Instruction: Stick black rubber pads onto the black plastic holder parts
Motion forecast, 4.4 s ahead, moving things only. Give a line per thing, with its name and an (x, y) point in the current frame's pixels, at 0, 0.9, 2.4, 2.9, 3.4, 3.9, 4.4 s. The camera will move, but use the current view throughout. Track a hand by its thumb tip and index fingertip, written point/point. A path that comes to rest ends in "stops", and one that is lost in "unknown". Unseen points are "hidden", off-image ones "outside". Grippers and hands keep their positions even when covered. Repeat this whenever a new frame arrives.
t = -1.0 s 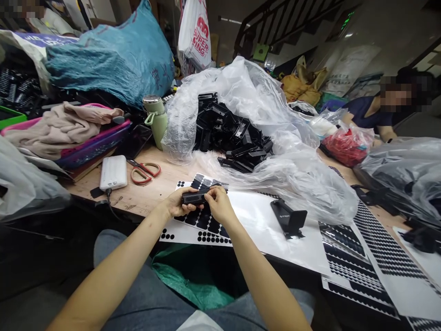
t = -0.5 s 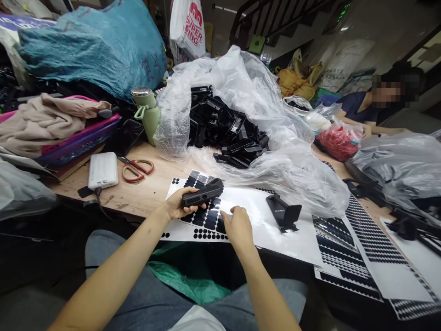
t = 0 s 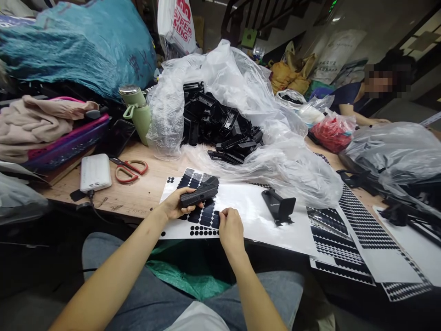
black plastic holder part: (198, 195) (187, 198) (194, 202) hidden hidden hidden hidden
black plastic holder part: hidden hidden (205, 183) (180, 179) (166, 183) (156, 174) (161, 189)
left hand: (195, 189)/(203, 197) (192, 191)/(191, 197) (194, 186)/(198, 190) (177, 179)/(181, 177) (161, 180)/(167, 181) (150, 174)/(157, 174) (155, 184)/(159, 190)
right hand: (224, 213)/(221, 216) (194, 196)/(192, 200) (208, 197)/(212, 197) (185, 224)/(182, 223) (163, 238)/(165, 234) (160, 216)/(163, 216) (166, 221)/(166, 220)

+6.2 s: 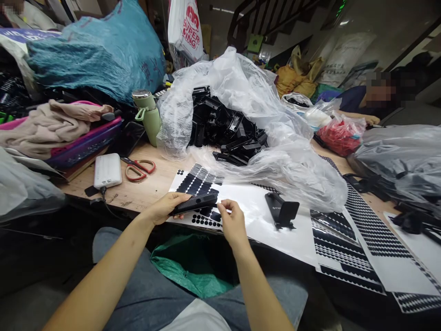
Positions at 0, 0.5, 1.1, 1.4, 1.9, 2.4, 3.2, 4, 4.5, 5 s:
black plastic holder part: (195, 203) (198, 212) (199, 213) (201, 213) (206, 215) (211, 239) hidden hidden hidden hidden
black plastic holder part: hidden hidden hidden hidden hidden (209, 203) hidden (161, 203) (174, 209) (189, 207)
left hand: (193, 196)/(196, 200) (196, 204)/(202, 207) (197, 206)/(202, 211) (198, 206)/(199, 216) (199, 203)/(206, 204) (200, 197)/(204, 198) unknown
right hand: (220, 203)/(220, 206) (220, 205)/(221, 210) (222, 206)/(221, 210) (223, 206)/(221, 211) (216, 212)/(223, 203) (222, 240)/(226, 225) (167, 213)/(168, 212) (177, 199)/(176, 204) (186, 202)/(184, 205) (219, 216)/(220, 215)

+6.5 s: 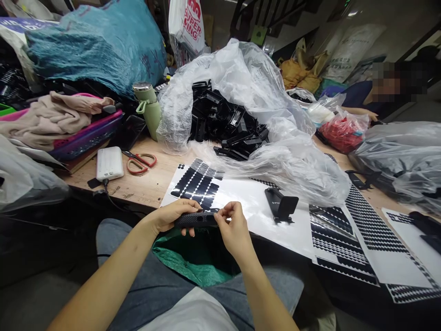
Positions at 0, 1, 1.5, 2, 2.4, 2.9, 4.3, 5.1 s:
black plastic holder part: (197, 220) (198, 218) (201, 223) (222, 243) hidden hidden hidden hidden
black plastic holder part: hidden hidden hidden hidden (163, 155) (158, 196) (179, 199) (181, 202)
left hand: (200, 209)/(202, 213) (199, 209)/(202, 211) (203, 203)/(205, 208) (236, 139)/(236, 138) (156, 149)/(157, 151) (153, 190)/(158, 186) (174, 195)/(174, 191) (174, 198)/(177, 193)
right hand: (219, 213)/(225, 211) (217, 217)/(230, 207) (217, 215)/(221, 219) (220, 249)/(223, 236) (172, 207)/(171, 206) (171, 192)/(170, 196) (215, 184)/(212, 186) (200, 195)/(203, 200)

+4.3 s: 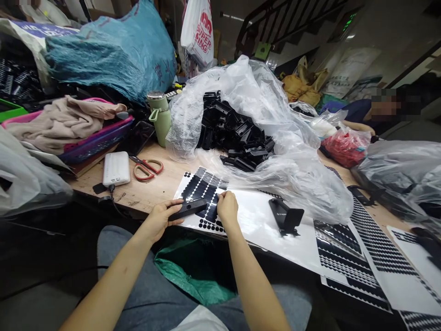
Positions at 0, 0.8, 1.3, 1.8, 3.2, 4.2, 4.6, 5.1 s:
black plastic holder part: (187, 210) (190, 213) (192, 218) (192, 220) hidden hidden hidden hidden
black plastic holder part: hidden hidden hidden hidden (200, 137) (178, 168) (176, 180) (187, 183)
black plastic holder part: hidden hidden hidden hidden hidden (186, 217) (187, 205) (202, 180)
left hand: (183, 205)/(183, 201) (184, 209)/(186, 203) (187, 213)/(190, 208) (188, 214)/(191, 208) (199, 148)/(197, 142) (176, 165)/(180, 178) (172, 178)/(176, 182) (186, 179)/(192, 185)
right hand: (222, 195)/(220, 196) (211, 207)/(212, 211) (211, 212)/(213, 218) (213, 214)/(213, 218) (198, 254)/(197, 252) (197, 189)/(198, 192) (193, 212)/(188, 211) (216, 193)/(215, 195)

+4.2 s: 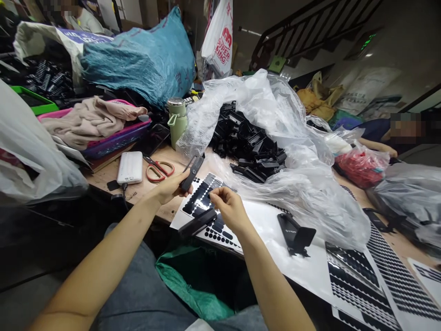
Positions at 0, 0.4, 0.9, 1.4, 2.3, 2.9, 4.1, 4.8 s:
black plastic holder part: (192, 173) (189, 184) (200, 188) (214, 230) (203, 218) (210, 226) (214, 246) hidden
black plastic holder part: (198, 223) (197, 210) (215, 187) stops
left hand: (191, 170)/(192, 183) (186, 182)/(189, 187) (200, 185)/(204, 190) (219, 216)/(219, 227) (206, 209)/(205, 217) (211, 216)/(213, 228) (219, 234)/(218, 248) (208, 187)/(207, 186)
right hand: (211, 196)/(211, 199) (202, 218)/(197, 216) (228, 202)/(226, 203) (229, 223)/(225, 227) (226, 228)/(232, 228) (239, 232)/(237, 235) (239, 241)/(237, 247) (208, 249)/(209, 238)

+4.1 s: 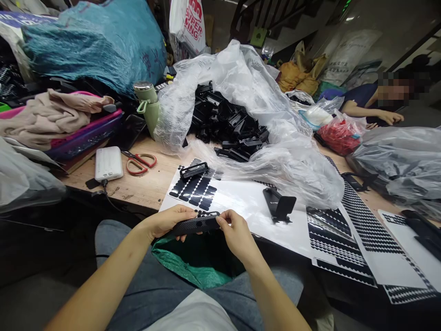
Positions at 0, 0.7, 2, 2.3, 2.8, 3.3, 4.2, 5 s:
black plastic holder part: (194, 170) (194, 171) (155, 193) (153, 194) (174, 193) (183, 197) (178, 201) (184, 205)
left hand: (200, 213)/(201, 226) (189, 173)/(189, 172) (162, 199)/(161, 189) (161, 200)/(161, 190) (175, 201)/(174, 190) (184, 204)/(182, 193) (183, 210)/(189, 196) (184, 217)/(189, 202)
right hand: (220, 216)/(219, 222) (192, 229)/(193, 219) (168, 190)/(169, 194) (166, 191)/(168, 195) (205, 187)/(211, 186) (213, 189)/(214, 189) (186, 200)/(186, 205) (193, 199)/(202, 195)

